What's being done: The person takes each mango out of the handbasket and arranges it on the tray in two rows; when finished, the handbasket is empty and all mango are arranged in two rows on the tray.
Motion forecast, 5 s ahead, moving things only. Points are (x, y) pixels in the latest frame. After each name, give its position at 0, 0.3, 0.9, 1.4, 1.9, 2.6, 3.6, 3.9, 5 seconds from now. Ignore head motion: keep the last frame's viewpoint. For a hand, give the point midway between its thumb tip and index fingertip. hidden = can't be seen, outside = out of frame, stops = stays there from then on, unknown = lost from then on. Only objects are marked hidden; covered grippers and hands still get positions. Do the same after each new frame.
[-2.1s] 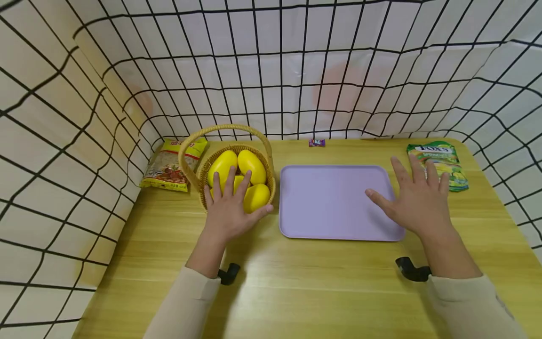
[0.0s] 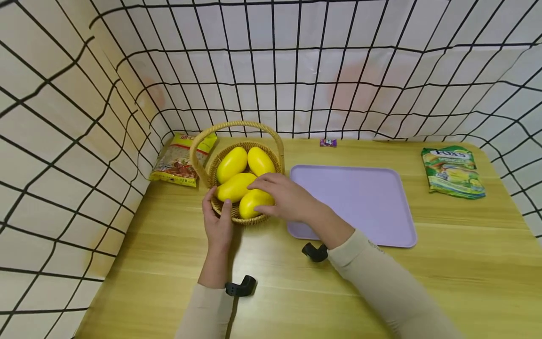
yellow mango: (256, 203) (254, 203) (256, 202) (254, 203) (254, 203) (253, 203) (259, 196) (274, 198) (315, 183)
right hand: (256, 200) (251, 202) (254, 202) (255, 202) (256, 203) (255, 202) (259, 195) (275, 197) (321, 166)

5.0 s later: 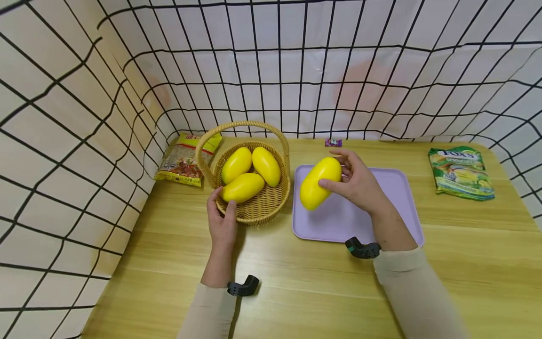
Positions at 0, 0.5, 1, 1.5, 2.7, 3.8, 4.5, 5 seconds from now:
yellow mango: (320, 184) (314, 174) (307, 174) stops
right hand: (326, 166) (318, 155) (308, 158) (306, 160) (307, 161) (289, 162) (242, 192) (237, 193)

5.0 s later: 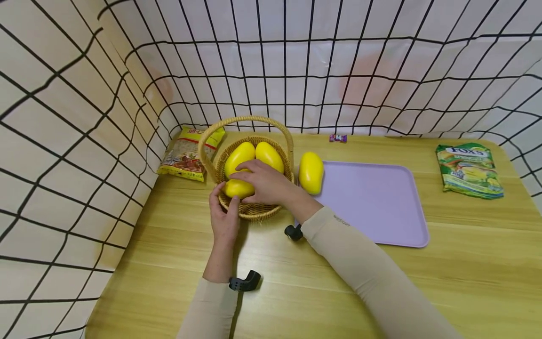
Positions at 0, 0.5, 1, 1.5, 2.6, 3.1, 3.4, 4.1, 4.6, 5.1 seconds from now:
yellow mango: (243, 186) (243, 187) (243, 187) (243, 188) (241, 180) (244, 167) (256, 172) (305, 184) (338, 173) (369, 160)
right hand: (240, 189) (240, 190) (241, 190) (242, 190) (240, 181) (246, 163) (261, 165) (307, 175) (345, 161) (382, 155)

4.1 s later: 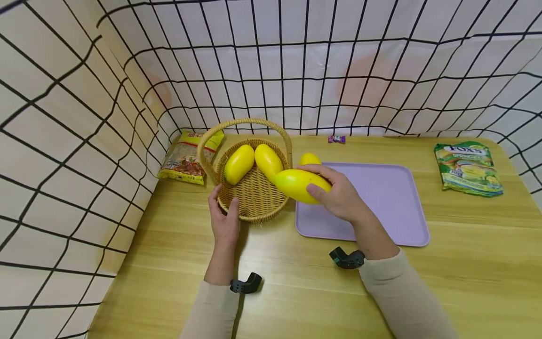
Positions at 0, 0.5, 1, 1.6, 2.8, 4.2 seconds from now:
yellow mango: (302, 186) (336, 174) (367, 160) (366, 167) (371, 176) (370, 176)
right hand: (304, 176) (342, 162) (379, 155) (376, 152) (377, 159) (382, 154)

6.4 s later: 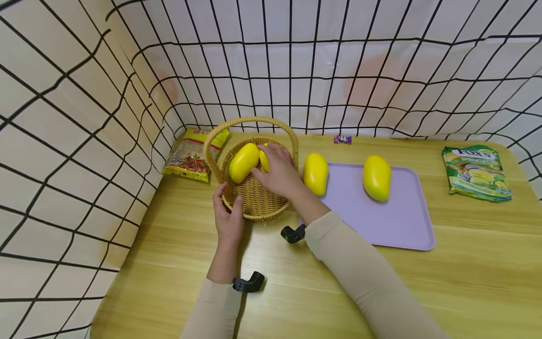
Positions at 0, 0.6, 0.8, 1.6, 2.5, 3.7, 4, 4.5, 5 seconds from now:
yellow mango: (267, 162) (259, 175) (260, 180) (263, 186) (264, 184) (263, 185) (263, 185) (260, 180) (269, 182)
right hand: (259, 157) (260, 164) (257, 172) (253, 177) (258, 175) (258, 176) (258, 176) (255, 172) (266, 182)

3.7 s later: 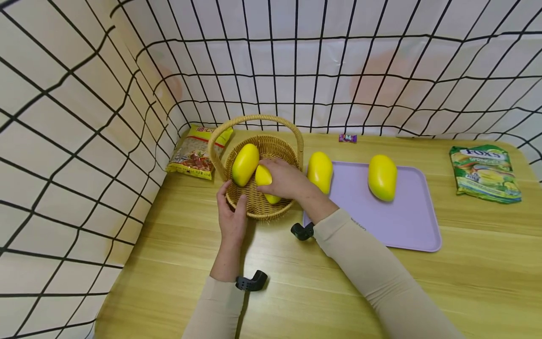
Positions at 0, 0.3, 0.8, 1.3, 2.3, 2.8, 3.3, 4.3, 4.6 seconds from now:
yellow mango: (267, 184) (267, 184) (263, 178) (273, 181) (320, 199) (335, 194) (323, 211) (318, 213) (316, 214)
right hand: (261, 175) (262, 175) (259, 170) (270, 181) (318, 189) (335, 180) (324, 196) (321, 197) (320, 197)

